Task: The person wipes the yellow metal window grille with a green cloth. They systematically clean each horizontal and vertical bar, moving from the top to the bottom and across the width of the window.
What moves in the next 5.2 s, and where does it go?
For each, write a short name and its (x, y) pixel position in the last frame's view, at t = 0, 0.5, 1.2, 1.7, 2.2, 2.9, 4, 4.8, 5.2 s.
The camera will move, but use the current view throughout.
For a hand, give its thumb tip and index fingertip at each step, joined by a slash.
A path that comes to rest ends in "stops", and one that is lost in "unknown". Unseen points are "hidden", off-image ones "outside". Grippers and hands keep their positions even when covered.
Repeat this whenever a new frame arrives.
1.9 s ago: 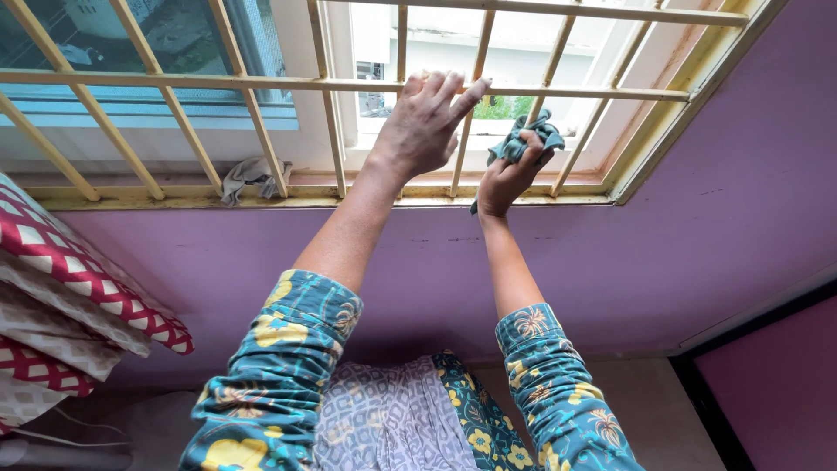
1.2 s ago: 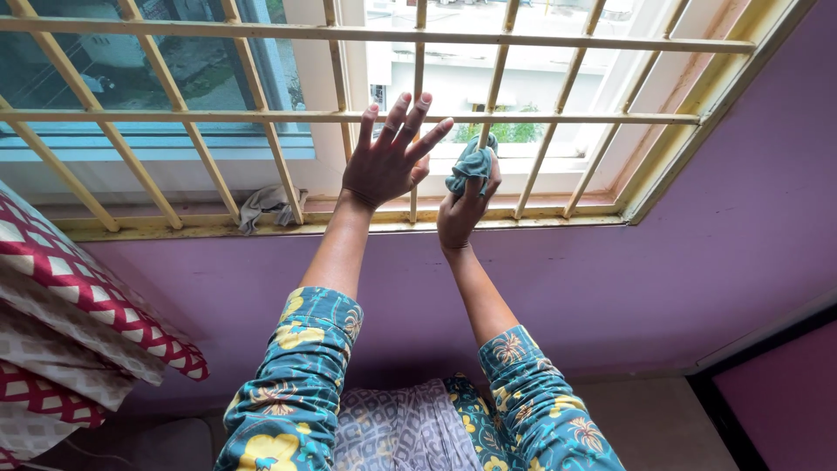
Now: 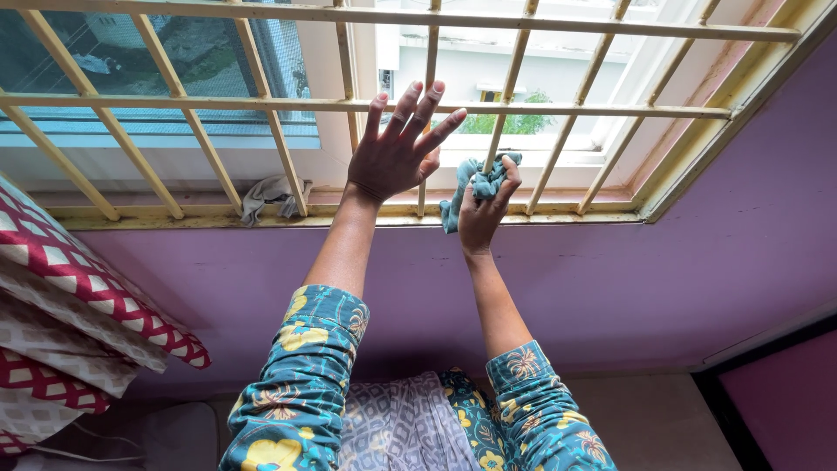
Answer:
green cloth: (480, 182) (480, 108) (483, 135) (426, 197) (388, 261) (357, 169) (357, 75) (506, 43) (440, 102)
left hand: (439, 144)/(463, 110) (441, 144)/(442, 107) (447, 150)/(448, 102) (426, 187)/(435, 178) (406, 241)/(407, 246) (336, 212)/(381, 214) (361, 109)/(329, 88) (353, 114)/(329, 87) (365, 112)/(341, 71)
right hand: (476, 186)/(500, 165) (421, 129)/(424, 111) (443, 150)/(455, 120) (439, 164)/(448, 164) (419, 227)/(439, 182) (368, 179)/(348, 155) (359, 109)/(337, 76) (497, 58)/(493, 47) (419, 115)/(430, 103)

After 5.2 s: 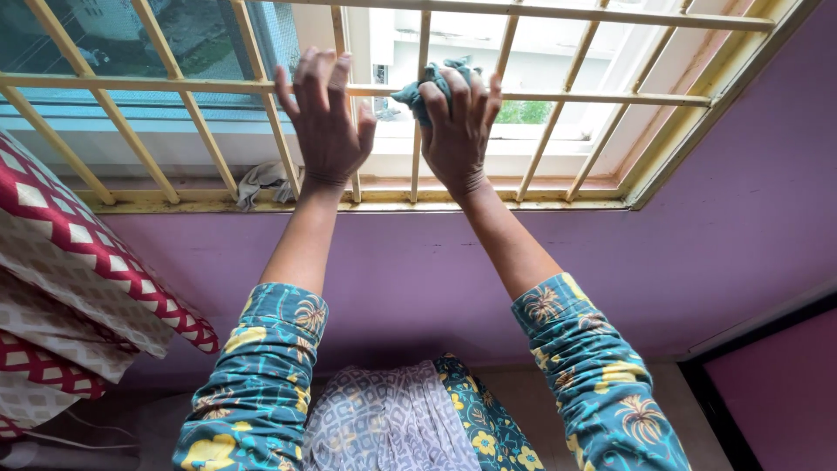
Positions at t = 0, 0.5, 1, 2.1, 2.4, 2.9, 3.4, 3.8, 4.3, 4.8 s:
green cloth: (438, 89) (532, 86) (482, 95) (617, 88) (543, 104) (607, 85) (642, 97) (580, 106) (541, 182) (428, 138)
left hand: (364, 98)/(341, 57) (376, 81)/(361, 82) (376, 78)/(359, 84) (490, 101)/(480, 76) (493, 99)/(482, 77) (490, 101)/(479, 79) (487, 105)/(477, 75) (479, 113)/(479, 74) (439, 159)/(450, 132) (430, 197)/(433, 162)
right hand: (418, 102)/(429, 90) (527, 110)/(535, 102) (476, 118)/(488, 111) (612, 118)/(630, 96) (534, 131)/(552, 108) (579, 109)/(601, 73) (640, 117)/(648, 91) (560, 132)/(563, 115) (521, 196)/(524, 179) (408, 161)/(403, 133)

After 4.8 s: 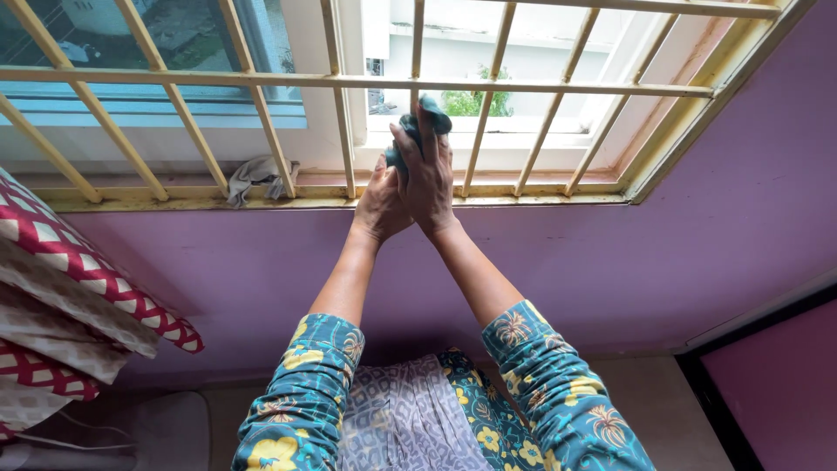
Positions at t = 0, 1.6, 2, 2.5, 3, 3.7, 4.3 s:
green cloth: (418, 131) outside outside outside (453, 60) outside (593, 60)
left hand: (421, 190)/(424, 155) (361, 154)/(378, 133) (362, 152)/(376, 133) (351, 150)/(371, 129) (419, 143)/(425, 103) (413, 140)/(444, 103) (535, 48)/outside
right hand: (399, 154)/(395, 126) outside (299, 4)/outside outside (444, 73)/(441, 51) outside (569, 84)/(583, 59)

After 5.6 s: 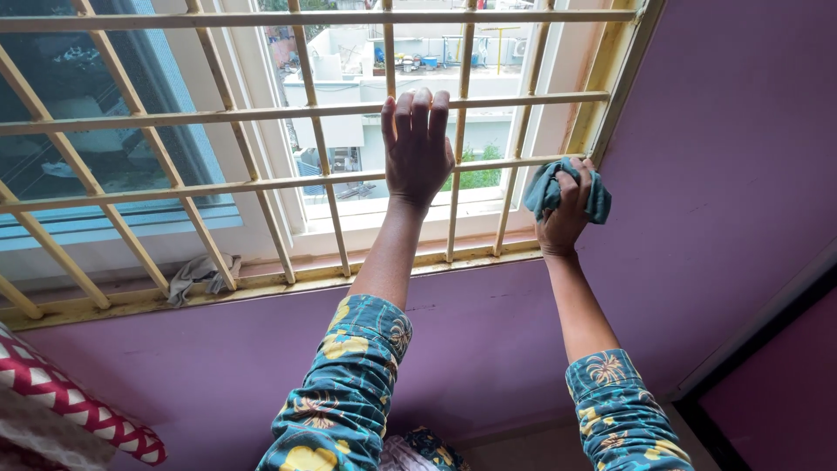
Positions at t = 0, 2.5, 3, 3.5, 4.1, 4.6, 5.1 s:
green cloth: (566, 191) hidden (298, 99) (281, 113) (223, 93) (382, 84) (365, 90)
right hand: (550, 179)/(560, 171) (392, 79)/(406, 31) (396, 82)/(413, 40) (401, 82)/(415, 40) (399, 82)/(413, 38) (401, 85)/(415, 38) (390, 103)/(386, 49)

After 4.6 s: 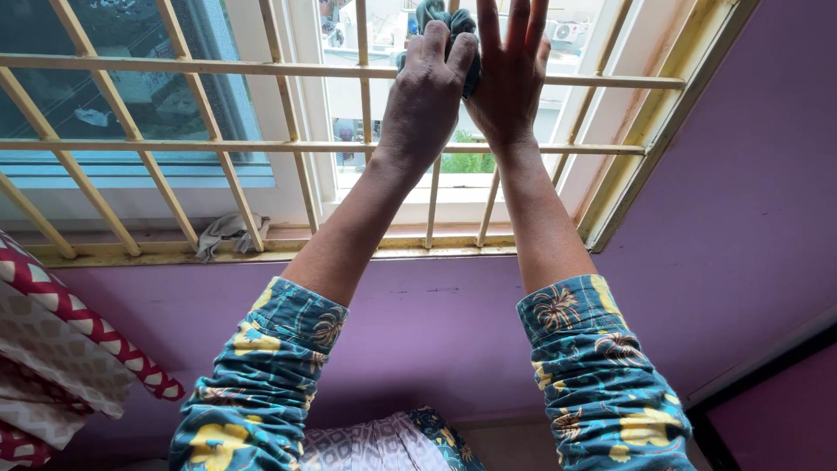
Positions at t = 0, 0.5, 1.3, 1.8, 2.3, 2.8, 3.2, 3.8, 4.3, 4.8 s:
green cloth: (442, 39) (423, 44) (451, 61) (646, 82) (613, 84) (607, 112) (551, 189) (490, 161) (462, 192) (425, 208)
left hand: (444, 66)/(465, 31) (415, 89)/(423, 18) (435, 86)/(423, 27) (479, 91)/(437, 80) (484, 86)/(441, 80) (484, 80)/(440, 70) (485, 79)/(444, 57) (467, 77)/(440, 50) (456, 88)/(440, 61) (450, 99)/(436, 50)
right hand: (459, 45)/outside (445, 64)/outside (458, 90)/(454, 81) (656, 100)/(653, 93) (604, 99)/(612, 71) (583, 132)/(597, 113) (548, 209)/(548, 200) (487, 177)/(482, 161) (454, 203)/(459, 187) (418, 218)/(413, 194)

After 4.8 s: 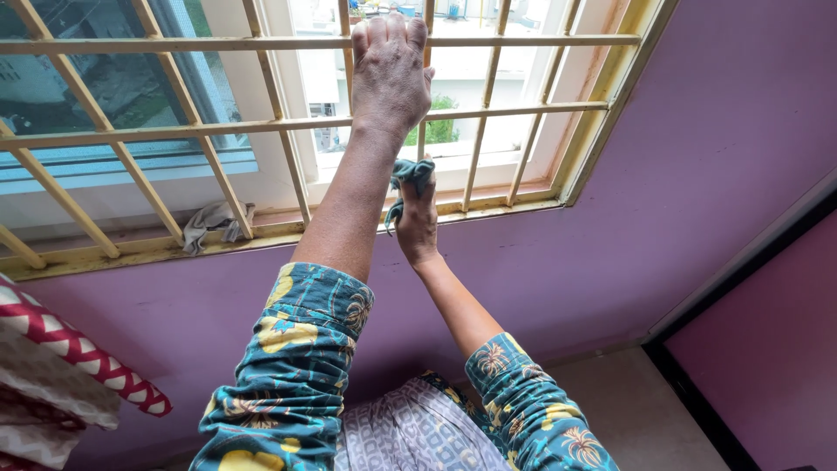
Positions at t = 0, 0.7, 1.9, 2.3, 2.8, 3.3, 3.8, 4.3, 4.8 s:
green cloth: (409, 181) (381, 159) outside (267, 29) (269, 161) (245, 159) (282, 231) (326, 166) (419, 39)
left hand: (423, 68)/(407, 18) (397, 108)/(410, 35) outside (249, 44)/outside (294, 164)/(273, 140) (284, 156)/(246, 146) (310, 216)/(287, 225) (336, 122)/(321, 149) (357, 78)/(343, 68)
right hand: (403, 191)/(395, 168) (338, 176)/(357, 136) outside outside (323, 13)/outside (326, 18)/outside (323, 24)/outside (339, 122)/(331, 82) (406, 51)/(413, 20)

